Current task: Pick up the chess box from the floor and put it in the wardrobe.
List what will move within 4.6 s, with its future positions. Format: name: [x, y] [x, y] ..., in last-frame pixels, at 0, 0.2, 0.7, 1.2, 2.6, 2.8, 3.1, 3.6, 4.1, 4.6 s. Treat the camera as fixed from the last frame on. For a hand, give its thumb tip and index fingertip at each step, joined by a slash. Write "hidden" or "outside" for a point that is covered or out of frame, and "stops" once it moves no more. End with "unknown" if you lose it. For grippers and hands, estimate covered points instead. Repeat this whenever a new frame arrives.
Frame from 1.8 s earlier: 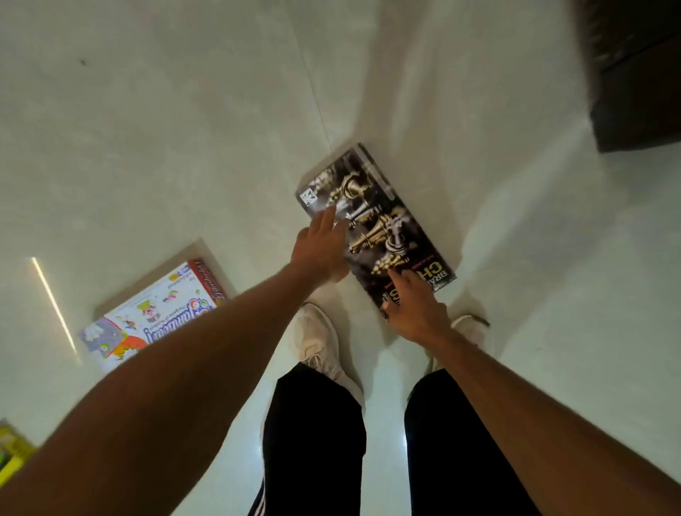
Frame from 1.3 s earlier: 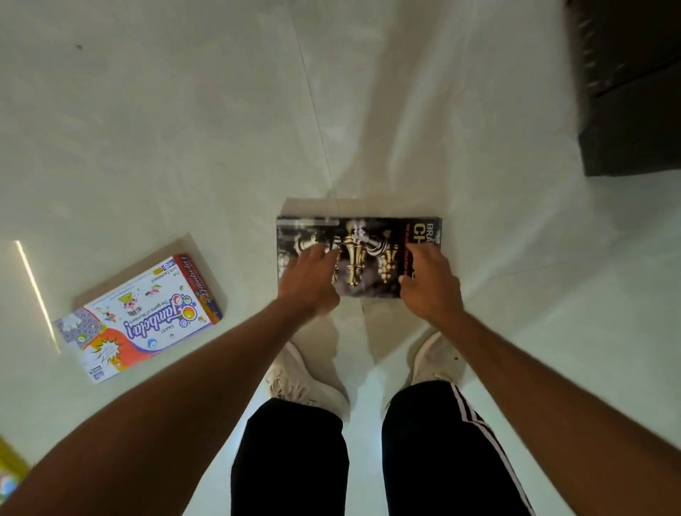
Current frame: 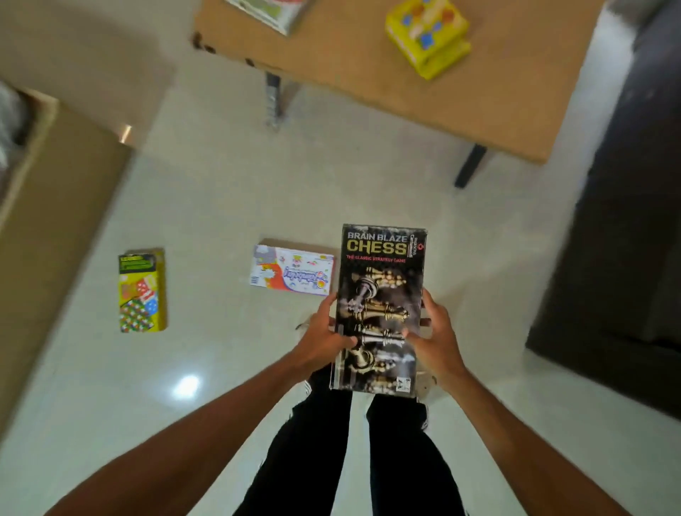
black chess box: [379, 310] [304, 289] [7, 74] outside outside outside outside outside outside outside
left hand: [355, 345]/[340, 298] [267, 340]/[252, 281] outside outside outside outside outside outside outside outside
right hand: [407, 336]/[423, 294] [332, 304]/[352, 251] [58, 67]/outside outside outside outside outside outside outside outside

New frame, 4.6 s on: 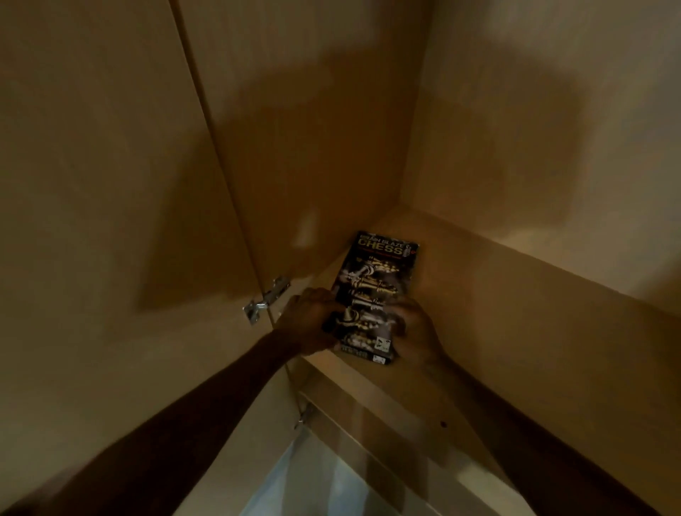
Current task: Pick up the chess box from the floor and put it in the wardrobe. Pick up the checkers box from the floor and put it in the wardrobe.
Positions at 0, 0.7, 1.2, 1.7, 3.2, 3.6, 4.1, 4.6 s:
black chess box: [370, 295] [367, 266] stops
left hand: [337, 344]/[343, 307] [324, 317]/[316, 294] outside unknown
right hand: [388, 322]/[381, 311] [361, 333]/[350, 309] [286, 488]/[272, 471] outside unknown

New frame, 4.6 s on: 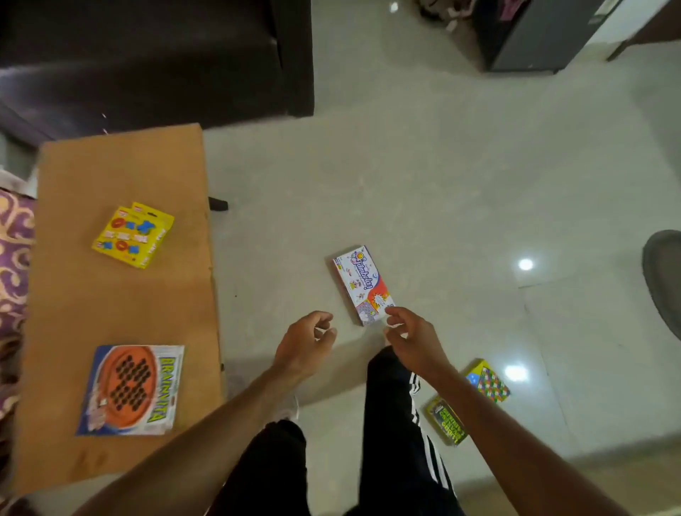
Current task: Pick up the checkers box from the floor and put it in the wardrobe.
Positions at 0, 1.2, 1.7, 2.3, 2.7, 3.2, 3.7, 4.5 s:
white Tambola game box: [364, 285] [347, 276] [312, 365] outside outside outside hidden hidden
left hand: [335, 331]/[334, 320] [348, 285]/[334, 275] [320, 423]/[272, 412] outside outside unknown
right hand: [387, 332]/[384, 314] [364, 283]/[356, 262] [348, 357]/[308, 335] outside outside unknown

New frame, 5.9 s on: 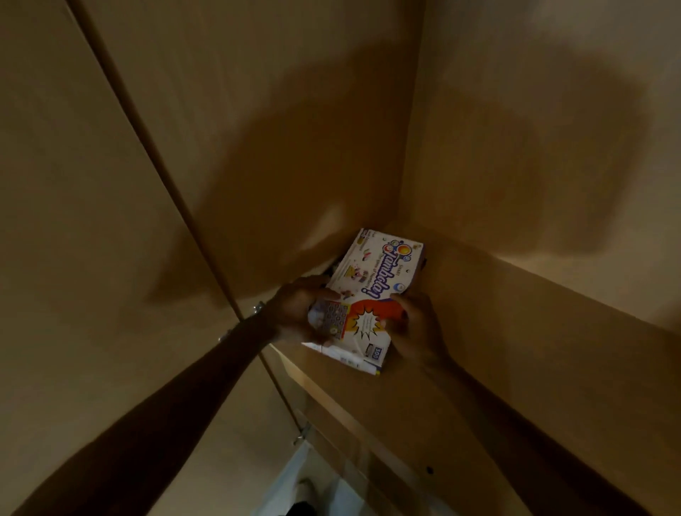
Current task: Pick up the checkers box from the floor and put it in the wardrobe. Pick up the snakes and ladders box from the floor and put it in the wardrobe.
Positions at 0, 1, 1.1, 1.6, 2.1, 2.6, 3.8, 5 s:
white Tambola game box: [365, 297] [353, 265] [353, 265] [353, 265] hidden hidden hidden hidden
left hand: [333, 342]/[340, 297] [281, 387]/[278, 366] [256, 424]/[252, 403] outside unknown
right hand: [384, 321]/[391, 294] [331, 374]/[327, 355] [314, 400]/[308, 378] outside unknown

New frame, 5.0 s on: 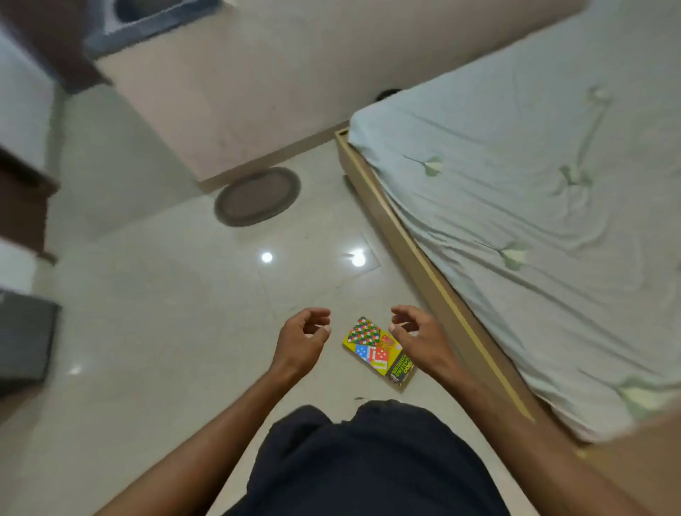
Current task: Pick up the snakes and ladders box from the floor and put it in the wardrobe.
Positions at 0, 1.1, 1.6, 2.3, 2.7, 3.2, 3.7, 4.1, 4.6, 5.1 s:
yellow Ludo snakes and ladders box: [381, 352] [384, 350] [386, 353] outside outside outside outside outside hidden hidden
left hand: [326, 328]/[330, 314] [382, 332]/[391, 328] [379, 334]/[386, 338] [442, 474]/[481, 473] outside outside outside outside unknown
right hand: [392, 328]/[389, 311] [370, 353]/[379, 360] [371, 358]/[390, 363] outside outside outside outside outside unknown

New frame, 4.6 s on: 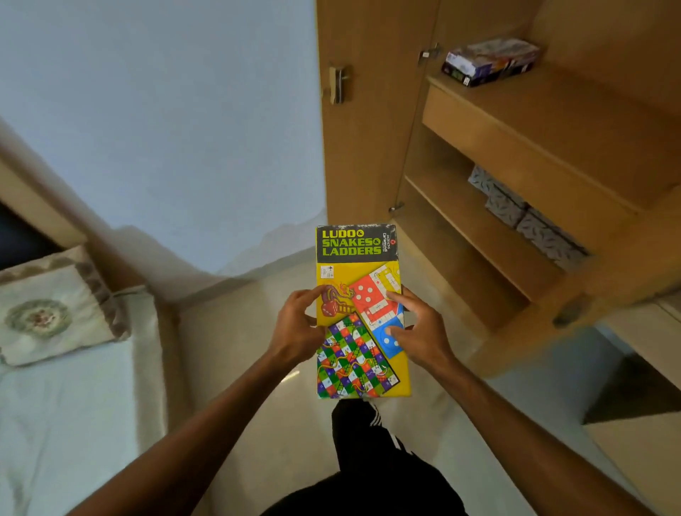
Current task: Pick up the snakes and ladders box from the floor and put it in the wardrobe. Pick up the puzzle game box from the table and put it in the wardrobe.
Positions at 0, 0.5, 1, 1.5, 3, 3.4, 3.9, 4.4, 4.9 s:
yellow Ludo snakes and ladders box: [361, 311] [391, 168] [441, 97] [485, 56] [500, 35] [500, 35] hidden hidden hidden
left hand: [337, 324]/[324, 286] [373, 169]/[369, 146] [427, 90]/[435, 68] [478, 49]/[486, 28] [450, 70]/[452, 63] [387, 118]/[386, 111] [271, 216]/[261, 210] [188, 443]/[170, 454] outside
right hand: [389, 328]/[389, 296] [409, 178]/[412, 158] [454, 109]/[462, 93] [497, 65]/[504, 54] [483, 61]/[483, 55] [416, 101]/[413, 96] [293, 182]/[285, 182] [166, 388]/[154, 398] outside

